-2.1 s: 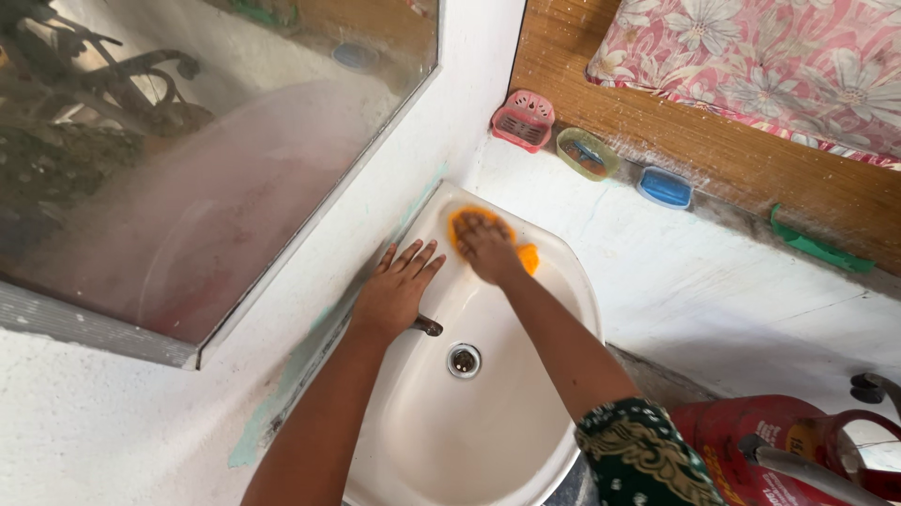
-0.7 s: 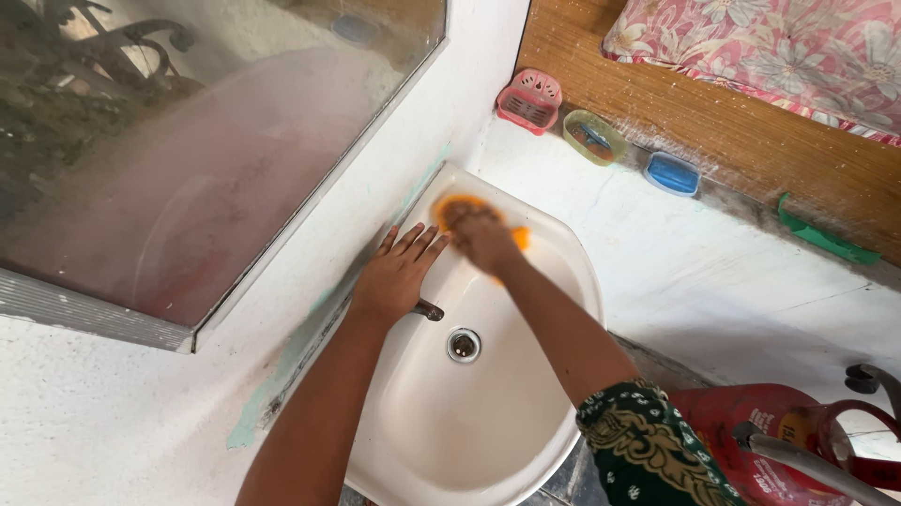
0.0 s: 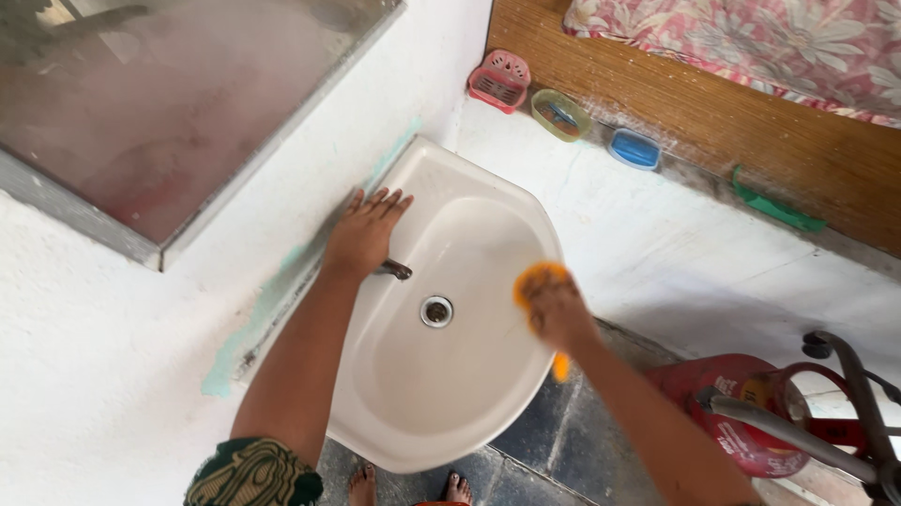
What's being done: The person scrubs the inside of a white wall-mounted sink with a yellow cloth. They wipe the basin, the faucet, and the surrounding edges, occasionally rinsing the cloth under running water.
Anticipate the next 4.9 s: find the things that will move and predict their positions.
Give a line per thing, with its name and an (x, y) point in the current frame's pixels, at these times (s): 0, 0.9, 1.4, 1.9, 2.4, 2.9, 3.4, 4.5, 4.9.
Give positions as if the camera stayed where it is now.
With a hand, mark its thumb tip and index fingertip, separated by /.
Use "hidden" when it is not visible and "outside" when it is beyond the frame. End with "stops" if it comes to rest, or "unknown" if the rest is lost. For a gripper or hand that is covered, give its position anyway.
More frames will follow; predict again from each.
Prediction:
orange-yellow scrubbing cloth: (541, 285) (491, 389) (489, 403) (478, 418) (493, 412) (454, 430) (464, 432) (471, 417) (357, 394)
left hand: (387, 224)/(409, 193) (411, 295)/(412, 252) (387, 407)/(385, 353) (377, 394)/(377, 351) (374, 390)/(377, 350) (371, 389)/(376, 352) (370, 390)/(375, 354) (359, 391)/(367, 357) (280, 394)/(304, 365)
right hand: (534, 309)/(532, 292) (466, 403)/(478, 411) (457, 411)/(470, 422) (452, 433)/(454, 427) (475, 429)/(471, 419) (436, 450)/(433, 433) (432, 451)/(432, 434) (431, 429)/(443, 418) (309, 435)/(316, 391)

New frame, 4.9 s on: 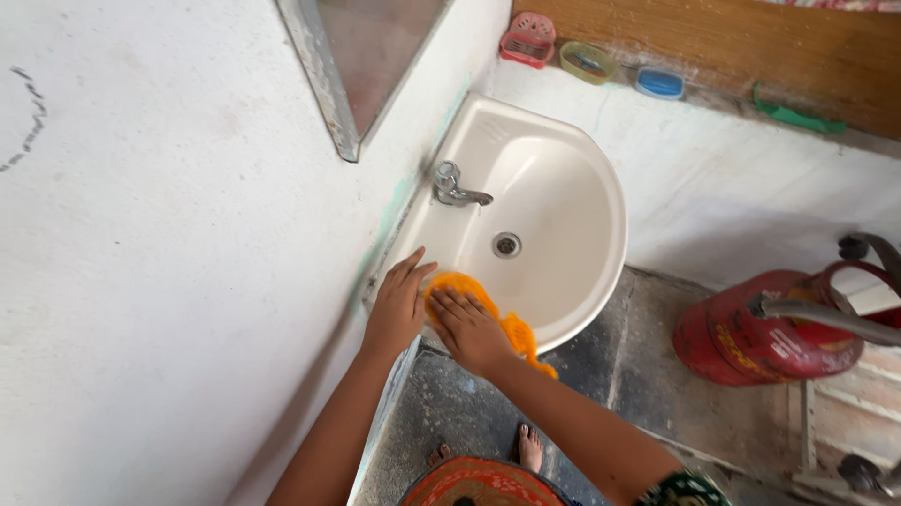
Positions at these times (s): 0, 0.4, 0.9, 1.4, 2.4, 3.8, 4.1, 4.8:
orange-yellow scrubbing cloth: (469, 295) (451, 212) (497, 316) (529, 325) (523, 301) (565, 287) (523, 309) (575, 240)
left hand: (415, 293)/(431, 268) (402, 309)/(418, 281) (440, 280)/(448, 262) (472, 293)/(475, 268) (470, 297)/(477, 268) (472, 297)/(476, 267) (474, 293)/(476, 264) (472, 262)/(471, 235)
right hand: (437, 330)/(434, 299) (422, 242)/(429, 208) (469, 359)/(467, 318) (503, 335)/(503, 322) (507, 324)/(505, 318) (539, 314)/(519, 306) (517, 328)/(505, 316) (594, 228)/(574, 220)

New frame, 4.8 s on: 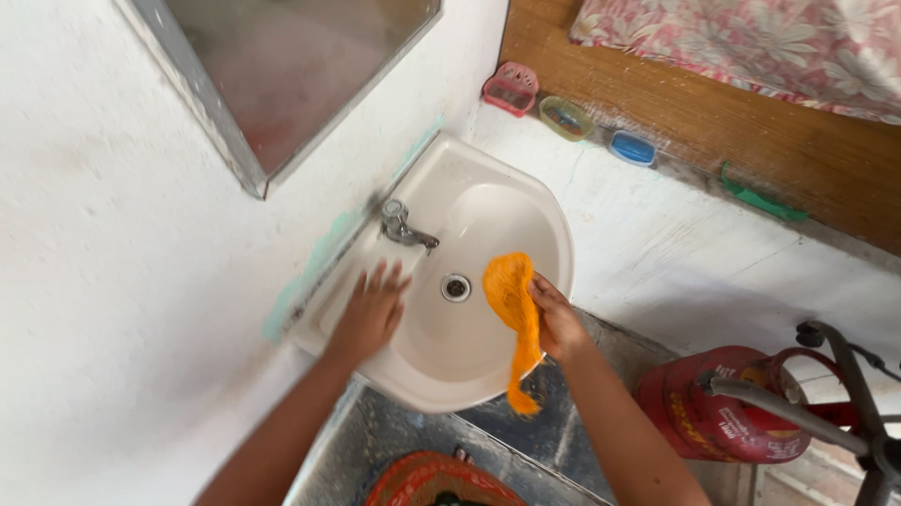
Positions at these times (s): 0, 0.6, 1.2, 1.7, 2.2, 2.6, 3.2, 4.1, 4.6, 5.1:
orange-yellow scrubbing cloth: (511, 292) (456, 273) (434, 280) (454, 283) (526, 238) (520, 249) (626, 198) (638, 167) (637, 144) (530, 224)
left hand: (402, 300)/(406, 273) (404, 220)/(398, 208) (417, 213)/(402, 207) (406, 229)/(398, 215) (395, 223)/(404, 211) (443, 219)/(426, 188) (530, 211)/(518, 176) (554, 198)/(538, 175) (491, 195)/(484, 170) (422, 200)/(418, 188)
right hand: (530, 283)/(514, 271) (474, 258)/(460, 255) (441, 251)/(442, 247) (454, 265)/(451, 265) (527, 235)/(533, 209) (530, 260)/(528, 233) (638, 181)/(652, 166) (627, 176)/(629, 160) (654, 143)/(650, 130) (548, 235)/(528, 217)

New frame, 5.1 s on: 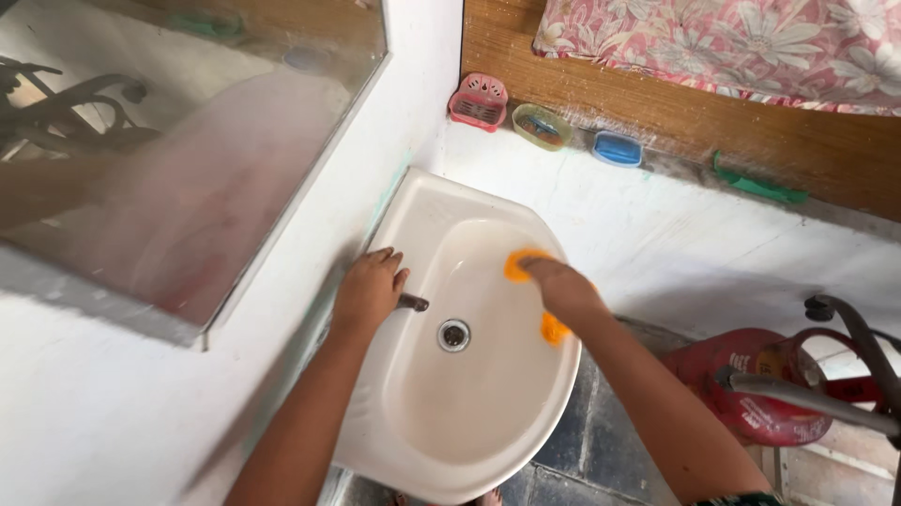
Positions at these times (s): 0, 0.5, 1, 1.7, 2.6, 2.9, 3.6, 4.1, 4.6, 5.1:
orange-yellow scrubbing cloth: (528, 270) (481, 423) (433, 401) (480, 428) (473, 455) (479, 454) (530, 418) (485, 447) (488, 444) (488, 440)
left hand: (405, 270)/(398, 255) (382, 297)/(379, 268) (386, 401)/(381, 360) (407, 416)/(389, 367) (403, 420)/(372, 360) (428, 415)/(422, 358) (426, 435)/(399, 368) (431, 425)/(413, 360) (497, 437)/(519, 352) (431, 430)/(418, 351)
right hand: (550, 281)/(525, 262) (502, 421)/(479, 410) (441, 433)/(427, 416) (469, 440)/(465, 431) (428, 469)/(434, 453) (427, 467)/(438, 454) (474, 431)/(485, 419) (430, 454)/(440, 438) (437, 456)/(449, 440) (438, 452)/(451, 445)

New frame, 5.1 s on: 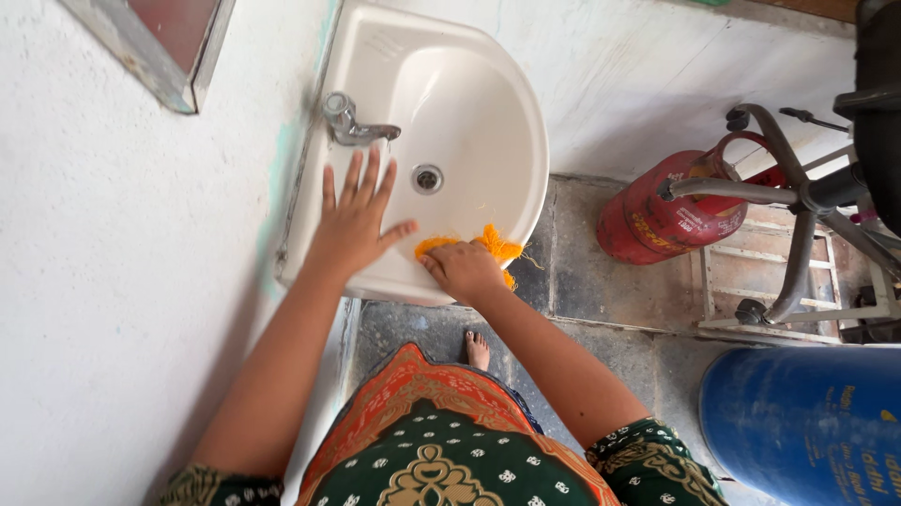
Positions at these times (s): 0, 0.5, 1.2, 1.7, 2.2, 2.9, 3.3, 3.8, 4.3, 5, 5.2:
orange-yellow scrubbing cloth: (467, 247) (460, 237) (490, 219) (489, 214) (496, 188) (472, 191) (487, 151) (493, 128) (433, 120) (439, 79) (470, 64)
left hand: (417, 228)/(392, 164) (414, 246)/(383, 191) (404, 241)/(366, 192) (402, 238)/(366, 190) (401, 237)/(366, 190) (399, 235)/(363, 190) (396, 233)/(363, 190) (394, 229)/(367, 185) stops
right hand: (425, 263)/(435, 261) (428, 254)/(430, 250) (453, 250)/(459, 241) (452, 247)/(445, 239) (483, 222)/(481, 213) (468, 229)/(462, 217) (480, 202)/(472, 193) (498, 159)/(479, 144) (451, 148)/(414, 142) (449, 111)/(420, 105) (474, 98)/(449, 87)

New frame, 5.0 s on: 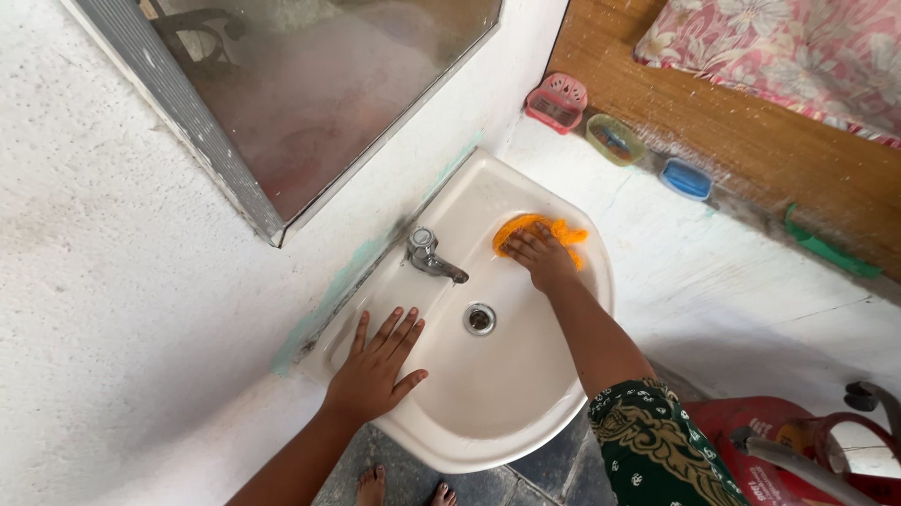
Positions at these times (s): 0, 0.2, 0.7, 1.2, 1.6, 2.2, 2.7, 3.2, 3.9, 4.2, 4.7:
orange-yellow scrubbing cloth: (534, 232) (567, 230) (450, 400) (442, 327) (532, 366) (515, 392) (485, 423) (499, 429) (501, 425) (489, 409) (475, 425)
right hand: (531, 262)/(507, 246) (559, 261)/(540, 241) (449, 408)/(438, 379) (438, 329)/(463, 287) (521, 369)/(508, 349) (495, 411)/(495, 400) (453, 437)/(452, 430) (474, 434)/(472, 424) (474, 431)/(473, 426) (452, 416)/(461, 414) (444, 435)/(470, 418)

